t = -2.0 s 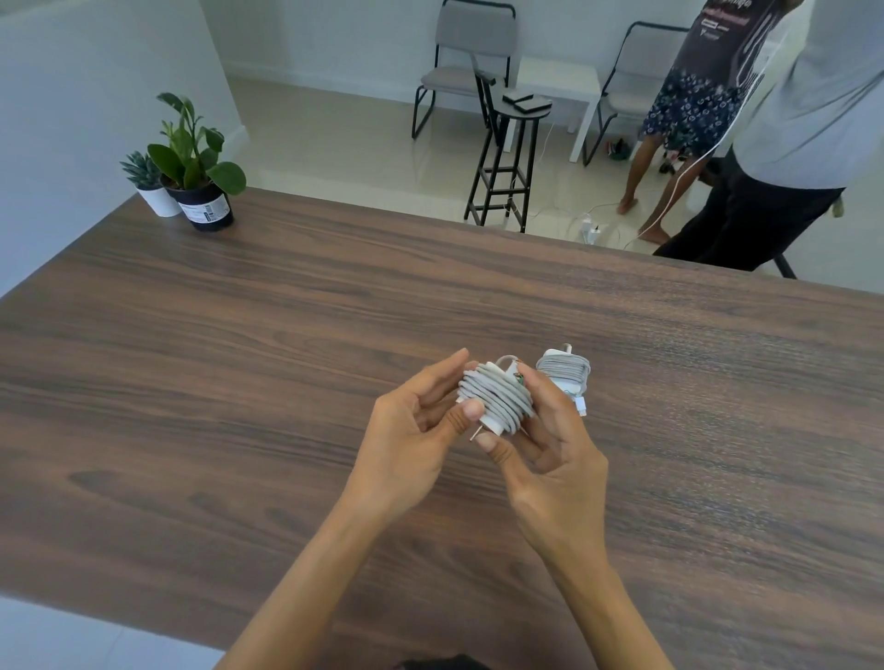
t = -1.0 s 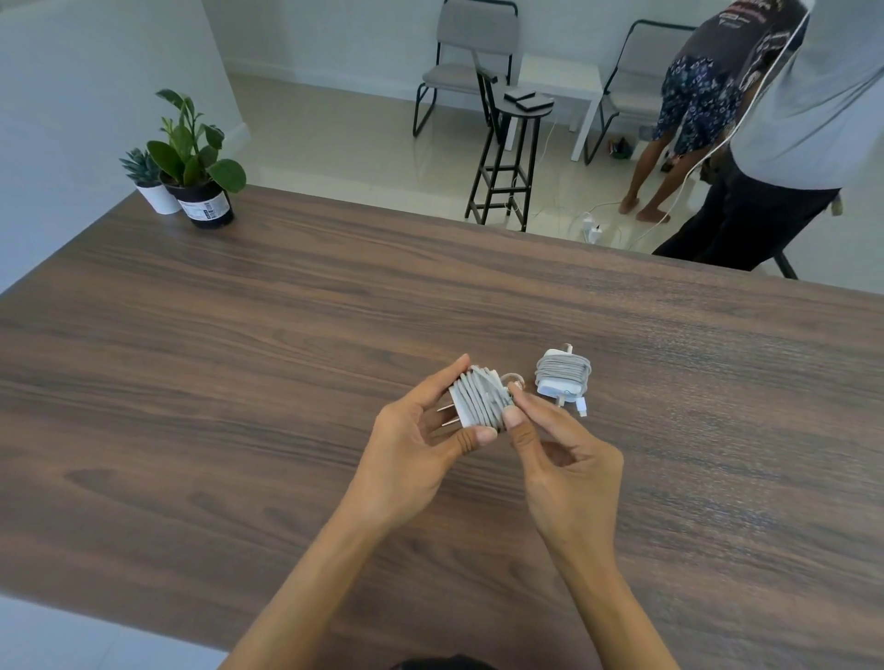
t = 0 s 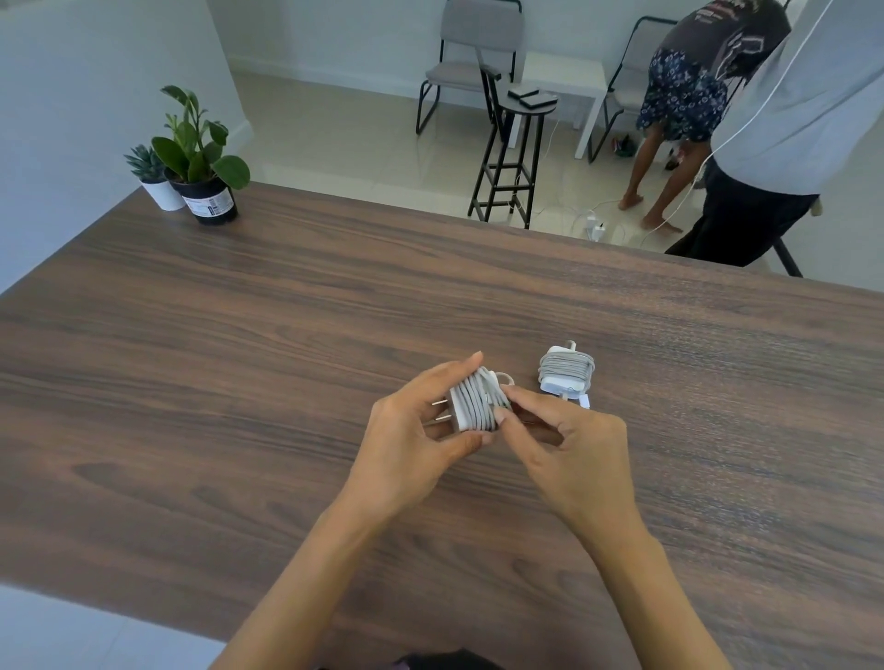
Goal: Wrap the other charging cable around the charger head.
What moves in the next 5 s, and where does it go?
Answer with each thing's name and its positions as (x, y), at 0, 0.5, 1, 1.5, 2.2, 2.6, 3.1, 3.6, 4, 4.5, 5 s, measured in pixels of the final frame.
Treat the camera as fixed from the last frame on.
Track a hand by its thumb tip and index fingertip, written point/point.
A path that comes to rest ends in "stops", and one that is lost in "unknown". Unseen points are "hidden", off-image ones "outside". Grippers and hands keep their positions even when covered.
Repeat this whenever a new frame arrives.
small white charger with wrapped cable: (478, 399) (477, 396) (482, 391) (480, 394) (480, 390) (457, 434) stops
left hand: (489, 442)/(481, 358) (489, 434)/(481, 353) (492, 430)/(486, 348) (489, 432)/(487, 351) (488, 424)/(487, 371) (461, 436)/(462, 411) (456, 438)/(456, 414) (453, 435)/(453, 413) (454, 444)/(456, 423) (453, 440)/(453, 433) (455, 439)/(458, 435)
right hand: (500, 410)/(502, 381) (498, 411)/(497, 379) (507, 389)/(508, 377) (508, 393)/(494, 376) (503, 395)/(510, 376) (476, 440)/(476, 416) (472, 448)/(477, 426) (468, 445)/(468, 428) (466, 442)/(466, 425) (467, 466)/(470, 410) (452, 466)/(454, 410)

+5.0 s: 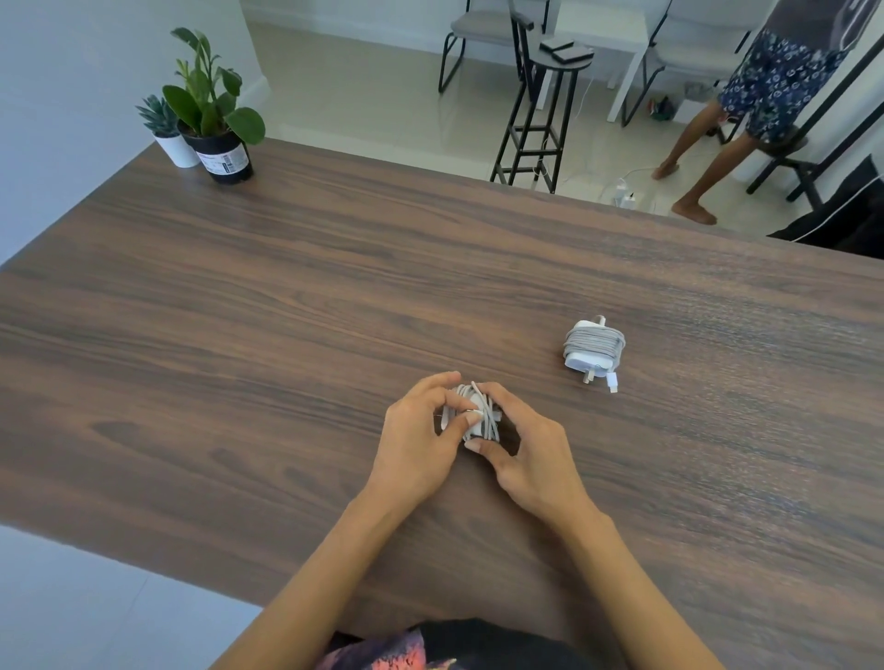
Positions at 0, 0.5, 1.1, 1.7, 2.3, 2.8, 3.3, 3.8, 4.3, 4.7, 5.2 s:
small white charger with wrapped cable: (472, 413) (473, 409) (478, 407) (482, 407) (490, 399) (490, 398) (493, 401) (488, 399) (486, 401) (482, 399) (480, 407)
left hand: (475, 413)/(477, 410) (464, 404)/(465, 400) (481, 406)/(479, 401) (484, 402)/(481, 400) (491, 383)/(492, 386) (493, 380)/(495, 392) (488, 385)/(490, 390) (478, 383)/(472, 396) (484, 392)/(475, 403) (456, 413)/(478, 357) (465, 423)/(493, 377)
right hand: (470, 441)/(475, 384) (476, 439)/(497, 388) (464, 440)/(497, 391) (465, 436)/(500, 383) (476, 431)/(508, 383) (475, 421)/(507, 376) (471, 425)/(505, 381) (477, 424)/(504, 386) (472, 428)/(499, 389) (474, 431)/(495, 376) (474, 439)/(495, 386)

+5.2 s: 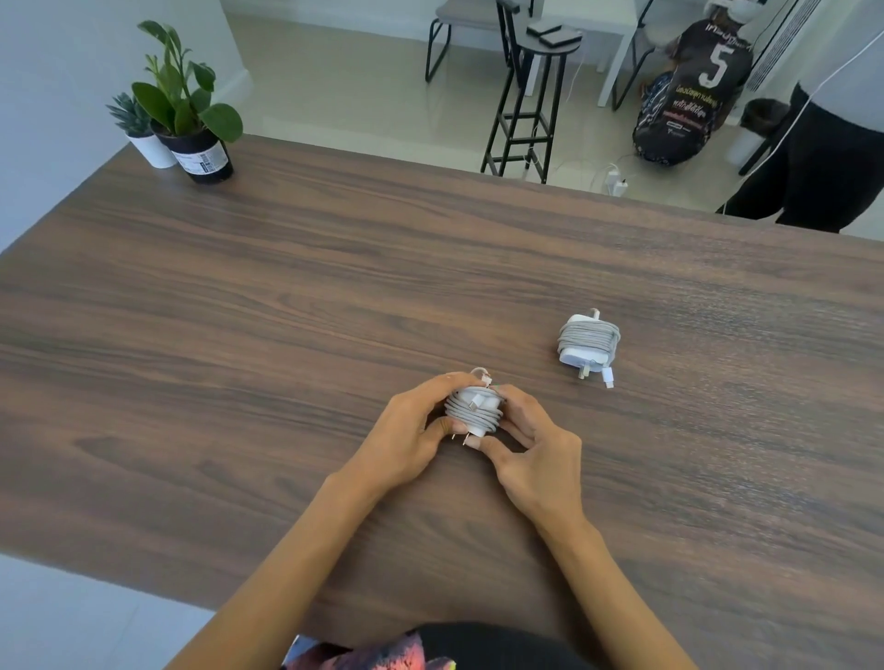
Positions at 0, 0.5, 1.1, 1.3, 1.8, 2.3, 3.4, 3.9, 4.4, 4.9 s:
small white charger with wrapped cable: (474, 409) (475, 404) (477, 405) (477, 404) (475, 399) (477, 398) (499, 366) (508, 331) stops
left hand: (459, 425)/(485, 377) (462, 416)/(484, 375) (463, 418)/(482, 377) (464, 418)/(482, 376) (465, 415)/(482, 372) (469, 410)/(482, 373) (485, 387)/(488, 336) (492, 351)/(485, 298) (490, 377)/(468, 322) (480, 554)/(468, 476)
right hand: (468, 441)/(488, 387) (470, 436)/(492, 384) (475, 437)/(495, 387) (487, 419)/(496, 386) (490, 407)/(502, 378) (489, 422)/(500, 381) (518, 389)/(524, 343) (526, 355)/(536, 313) (525, 378)/(538, 331) (529, 565)/(562, 514)

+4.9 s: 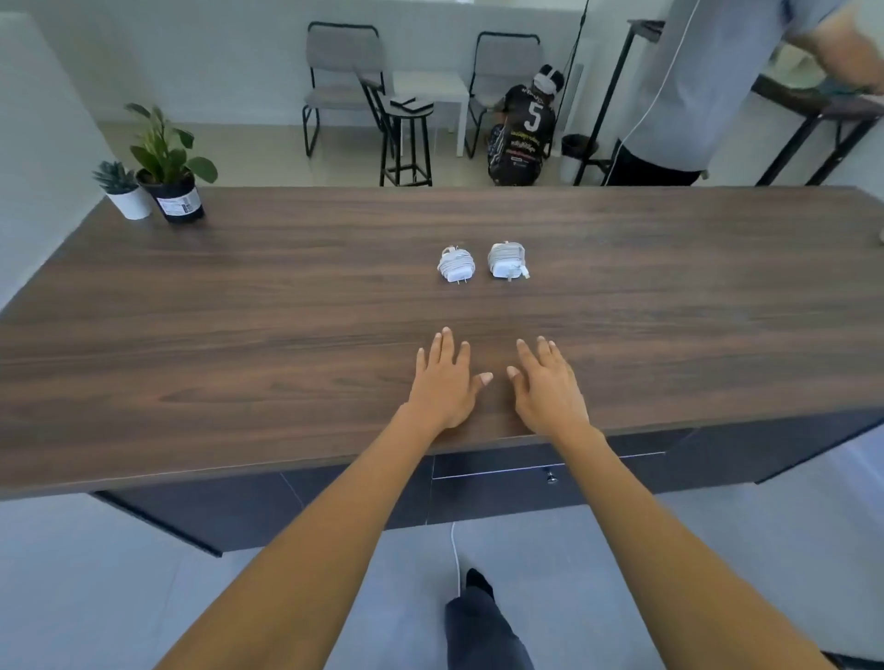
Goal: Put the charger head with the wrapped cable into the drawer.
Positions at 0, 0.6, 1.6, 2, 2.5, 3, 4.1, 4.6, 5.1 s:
dark-fronted drawer with white interior: (550, 486) (550, 486) (549, 489) (547, 487) (558, 518) (583, 585) (595, 587) stops
left hand: (484, 372)/(461, 341) (587, 505)/(558, 458) (473, 469)/(486, 448) (472, 464)/(489, 448) (471, 464)/(491, 449) (469, 462)/(493, 448) (574, 352)/(551, 297) (469, 279)/(445, 242) (479, 269)/(457, 239)
right hand: (514, 368)/(523, 341) (598, 488)/(619, 462) (548, 480)/(556, 474) (552, 479)/(551, 479) (563, 518)/(566, 515) (584, 595)/(590, 589) (682, 360)/(700, 327) (528, 274)/(543, 246) (486, 263)/(497, 234)

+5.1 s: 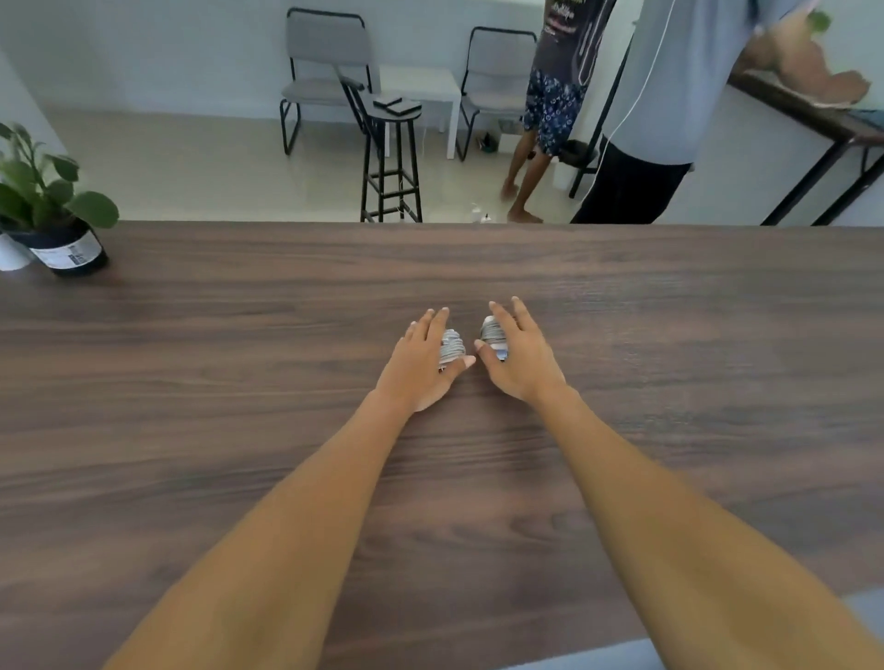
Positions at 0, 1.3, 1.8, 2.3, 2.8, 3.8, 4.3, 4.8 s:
small white charger with wrapped cable: (447, 348) outside outside (476, 635) (471, 620) (483, 664) (483, 664) hidden
larger white charger with wrapped cable: (500, 337) outside outside (513, 624) (506, 617) (526, 654) (526, 654) hidden
dark-fronted drawer with white interior: outside outside outside outside outside outside (573, 659) (550, 583)
left hand: (469, 356)/(442, 310) outside outside/(488, 664) (489, 653)/(473, 617) (481, 633)/(468, 595) outside outside/(485, 665) (481, 622)/(464, 588)
right hand: (479, 344)/(494, 303) outside/(735, 658) outside/(572, 659) (507, 633)/(509, 601) (498, 629)/(505, 588) outside outside/(591, 639) (535, 598)/(555, 569)

